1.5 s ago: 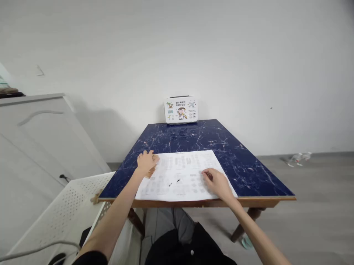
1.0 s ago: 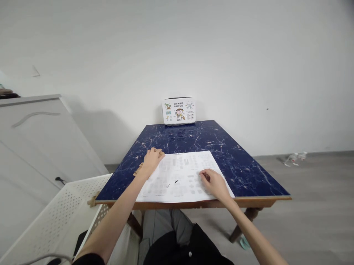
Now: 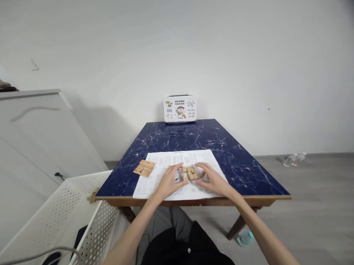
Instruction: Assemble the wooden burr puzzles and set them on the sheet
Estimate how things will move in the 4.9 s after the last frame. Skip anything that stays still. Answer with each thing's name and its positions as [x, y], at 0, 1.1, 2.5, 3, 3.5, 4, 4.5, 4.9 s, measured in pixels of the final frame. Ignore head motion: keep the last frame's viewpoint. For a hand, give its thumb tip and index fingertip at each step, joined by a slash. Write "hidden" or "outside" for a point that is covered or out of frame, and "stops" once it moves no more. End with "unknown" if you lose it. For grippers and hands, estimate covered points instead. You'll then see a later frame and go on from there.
short pale notched wooden piece: [193, 174] [186, 175] [190, 167] stops
short pale notched wooden piece: [185, 176] [176, 174] [174, 178] [174, 173] [169, 164] [173, 166] [174, 169] [174, 169]
short pale notched wooden piece: [185, 171] [175, 169] [178, 175] [177, 168] [180, 167] [178, 166] [177, 170] [173, 171]
left hand: [188, 183]/[184, 164] [180, 181]/[175, 164] [178, 180]/[176, 164] [177, 176]/[177, 174] [168, 168]/[173, 170] [176, 173]/[175, 167] [178, 178]/[174, 162] [178, 178]/[174, 164]
right hand: [196, 181]/[194, 165] [185, 181]/[185, 166] [173, 188]/[171, 173] [179, 174]/[174, 172] [182, 171]/[183, 165] [180, 171]/[178, 164] [182, 170]/[180, 167] [181, 172]/[177, 168]

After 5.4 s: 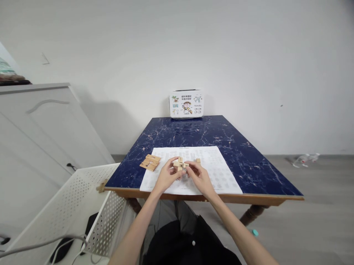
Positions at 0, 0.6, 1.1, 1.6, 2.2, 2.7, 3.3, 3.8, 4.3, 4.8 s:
short pale notched wooden piece: [180, 163] [180, 163] [181, 164] [181, 165] [180, 165] [180, 165] [181, 164] [180, 163] [184, 162] [188, 160]

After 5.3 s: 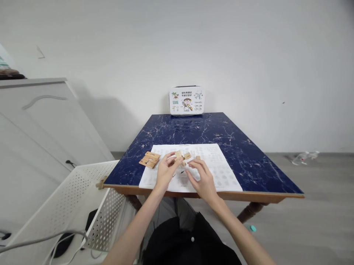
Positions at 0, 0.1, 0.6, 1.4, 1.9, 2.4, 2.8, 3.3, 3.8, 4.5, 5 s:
short pale notched wooden piece: [198, 158] [198, 158] [199, 162] [191, 168] [193, 166] [194, 165] [193, 166] [192, 167] [192, 170] [202, 162] [206, 164]
short pale notched wooden piece: [185, 157] [184, 159] [179, 166] [182, 165] [188, 168] [190, 164] [189, 167] [190, 166] [188, 164] [178, 163] [179, 162]
short pale notched wooden piece: [179, 157] [178, 158] [175, 160] [180, 160] [184, 163] [186, 164] [185, 164] [185, 164] [184, 165] [177, 158] [178, 158]
left hand: [182, 158]/[177, 153] [181, 159]/[174, 153] [176, 160]/[177, 157] [179, 162]/[180, 155] [187, 165]/[188, 157] [194, 173]/[193, 156] [195, 179]/[192, 158] [194, 178]/[191, 156] [185, 169]/[189, 158] [174, 161]/[174, 154] [176, 161]/[176, 154]
right hand: [191, 171]/[188, 164] [198, 167]/[195, 161] [199, 168]/[197, 158] [191, 176]/[187, 159] [194, 171]/[188, 163] [194, 166]/[188, 163] [193, 167]/[188, 165] [194, 164]/[189, 165] [193, 163]/[188, 166] [208, 157]/[197, 159] [210, 151]/[205, 173]

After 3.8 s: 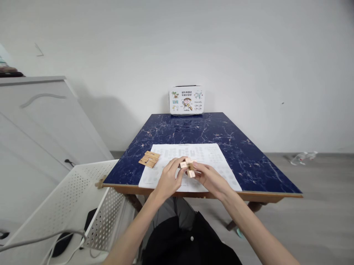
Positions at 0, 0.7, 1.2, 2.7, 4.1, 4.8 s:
short pale notched wooden piece: [191, 170] [201, 162] [206, 164] [191, 168] [188, 174] [186, 176]
short pale notched wooden piece: [188, 163] [178, 162] [179, 162] [185, 166] [186, 172] [185, 174]
short pale notched wooden piece: [184, 165] [177, 158] [178, 157] [182, 166] [183, 170] [183, 175]
left hand: [185, 168]/[188, 158] [174, 161]/[173, 154] [176, 161]/[176, 154] [180, 171]/[185, 159] [192, 184]/[186, 161] [190, 189]/[186, 163]
right hand: [193, 163]/[188, 166] [208, 157]/[196, 159] [210, 150]/[204, 172] [194, 164]/[191, 169] [193, 166]/[182, 170] [192, 171]/[197, 185]

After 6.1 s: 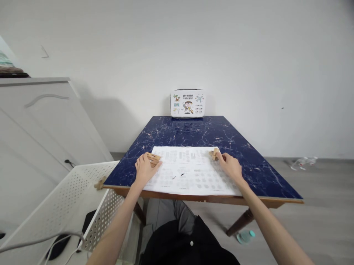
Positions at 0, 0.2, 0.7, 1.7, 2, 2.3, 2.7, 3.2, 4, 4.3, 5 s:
flat brown slotted wooden piece: [154, 158] [154, 158] [156, 156] [160, 157] [160, 157] [167, 158] [185, 161] [187, 162] [184, 162] [186, 161] [190, 163]
flat brown slotted wooden piece: hidden hidden hidden hidden hidden hidden hidden [177, 173] [174, 168] [181, 167] [173, 164]
left hand: [159, 162]/[148, 153] [159, 161]/[147, 152] [160, 159]/[149, 151] [165, 162]/[156, 153] [165, 162]/[157, 153] [172, 164]/[165, 153] [188, 170]/[183, 157] [184, 181]/[177, 161] [180, 177]/[173, 157] [187, 174]/[179, 155] [179, 167]/[169, 155]
right hand: [218, 153]/[219, 161] [217, 153]/[219, 161] [221, 156]/[223, 159] [207, 169]/[207, 171] [207, 169]/[208, 172] [207, 169]/[207, 172] [207, 170]/[207, 173] [191, 167]/[191, 162] [188, 162]/[190, 169] [192, 164]/[188, 168] [196, 163]/[195, 167]

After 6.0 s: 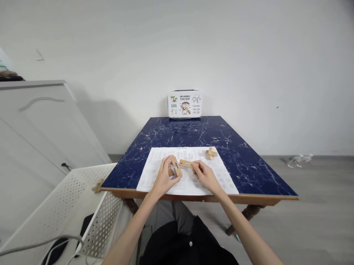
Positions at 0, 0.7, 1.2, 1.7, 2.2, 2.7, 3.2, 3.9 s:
flat brown slotted wooden piece: [186, 163] [189, 164] [188, 165] [188, 162] [188, 162] [188, 162] [188, 161] [183, 157]
flat brown slotted wooden piece: [171, 171] [171, 171] [170, 170] [172, 164] [174, 165] [171, 168] [171, 163] [175, 162]
left hand: [180, 174]/[175, 156] [180, 176]/[170, 157] [174, 178]/[168, 159] [179, 172]/[169, 153] [177, 171]/[173, 156] [173, 166]/[172, 160] [173, 167]/[176, 165] [174, 168]/[176, 169]
right hand: [194, 165]/[192, 168] [195, 166]/[195, 168] [194, 166]/[194, 169] [196, 164]/[194, 168] [196, 164]/[194, 169] [196, 164]/[195, 170] [196, 164]/[195, 169] [187, 162]/[188, 165]

